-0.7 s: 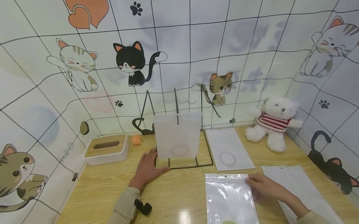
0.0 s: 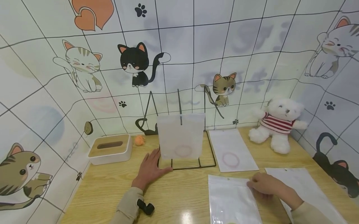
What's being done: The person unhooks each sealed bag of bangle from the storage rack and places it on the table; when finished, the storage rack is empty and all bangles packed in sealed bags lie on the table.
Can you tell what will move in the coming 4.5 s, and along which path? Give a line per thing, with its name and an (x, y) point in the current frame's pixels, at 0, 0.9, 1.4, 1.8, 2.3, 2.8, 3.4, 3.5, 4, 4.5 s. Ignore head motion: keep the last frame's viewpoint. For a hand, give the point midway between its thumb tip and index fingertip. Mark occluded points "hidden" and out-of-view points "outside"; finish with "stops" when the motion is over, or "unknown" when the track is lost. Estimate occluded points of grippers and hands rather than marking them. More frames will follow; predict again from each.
left hand: (168, 160) (167, 160) (167, 160) (167, 159) (167, 160) (165, 156) (157, 150) (159, 147) (164, 139) (163, 132)
right hand: (254, 186) (226, 190) (227, 188) (207, 160) (200, 155) unknown

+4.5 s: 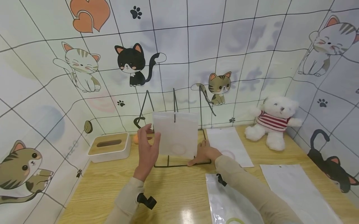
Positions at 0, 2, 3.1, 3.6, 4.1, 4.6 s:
sealed bag with reddish-pink bangle: (176, 136) (174, 152) (175, 182) (179, 197) (180, 204) (181, 205)
left hand: (159, 130) (162, 130) (163, 155) (168, 168) (173, 178) (171, 182)

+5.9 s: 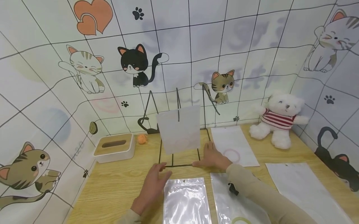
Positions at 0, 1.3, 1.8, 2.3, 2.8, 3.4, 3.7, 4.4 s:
sealed bag with pale pink bangle: (179, 129) (181, 130) (178, 132) (179, 138) (182, 150) (173, 162) (164, 165) (136, 174)
left hand: (171, 167) (170, 123) (169, 119) (168, 123) (168, 132) (154, 143) (144, 149) (121, 155)

